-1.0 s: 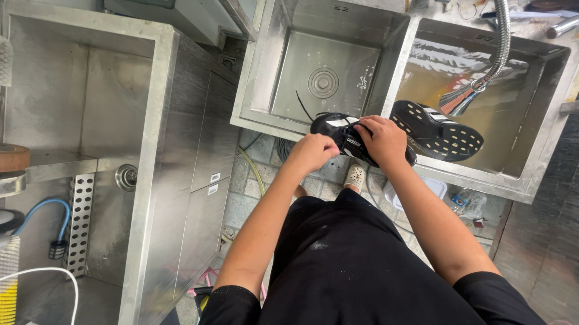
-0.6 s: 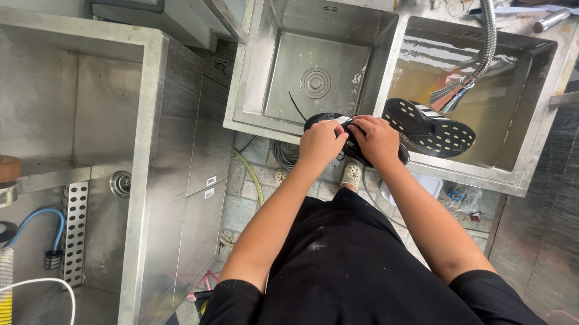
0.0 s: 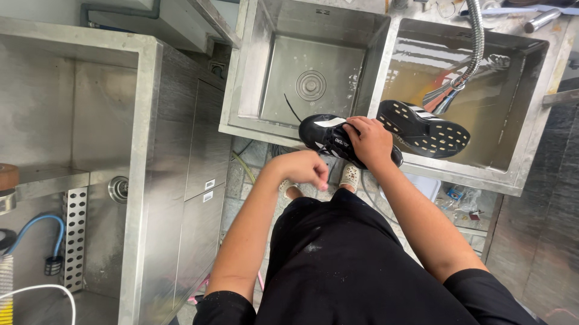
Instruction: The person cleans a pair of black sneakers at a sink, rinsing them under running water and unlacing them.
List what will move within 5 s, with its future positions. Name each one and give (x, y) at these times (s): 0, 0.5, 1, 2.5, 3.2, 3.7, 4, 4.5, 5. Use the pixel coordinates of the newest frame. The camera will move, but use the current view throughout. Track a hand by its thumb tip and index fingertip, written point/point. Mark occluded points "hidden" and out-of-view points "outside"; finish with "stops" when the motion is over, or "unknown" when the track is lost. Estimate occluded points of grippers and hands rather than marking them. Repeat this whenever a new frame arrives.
black shoelace: (321, 144) (291, 108) (312, 132) (324, 141) (328, 133) (313, 105) (335, 112) (340, 113) (338, 119)
left hand: (325, 190)/(320, 187) (293, 112)/(277, 92) (324, 139)/(329, 141) (318, 141)/(324, 135) (326, 121)/(324, 118) (301, 81)/(296, 80) (332, 102)/(330, 104) (336, 93)/(336, 96) (327, 123)/(328, 124)
right hand: (345, 126)/(348, 124) (345, 128)/(348, 124) (343, 141)/(347, 129) (344, 145)/(343, 125) (339, 147)/(344, 126) (338, 147)/(339, 132) (331, 145)/(336, 139) (333, 143)/(341, 139) (342, 133)/(356, 110)

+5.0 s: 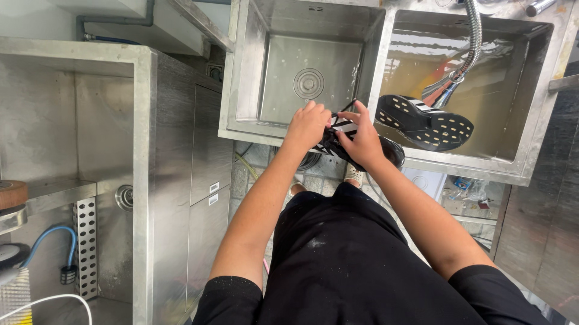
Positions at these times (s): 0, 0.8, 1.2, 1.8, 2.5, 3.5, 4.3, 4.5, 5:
black sneaker with white stripes: (349, 144) (346, 142) (348, 144) (347, 141) (353, 141) (350, 144) (470, 137) (505, 106) (496, 65)
black shoelace: (337, 117) (298, 95) (331, 111) (297, 64) hidden (472, 101) (472, 101) hidden hidden
left hand: (326, 123)/(327, 124) (289, 47)/(293, 44) (324, 127)/(321, 123) (310, 64)/(306, 63) (328, 119)/(326, 105) (358, 149)/(362, 138) (421, 159)/(433, 142) (393, 154)/(398, 140) (354, 159)/(356, 148)
right hand: (341, 132)/(354, 108) (336, 142)/(334, 132) (336, 142)/(335, 130) (333, 139)/(331, 124) (415, 123)/(413, 122) (391, 156)/(379, 135) (523, 159)/(508, 130) (545, 130)/(550, 102) (490, 102)/(507, 67)

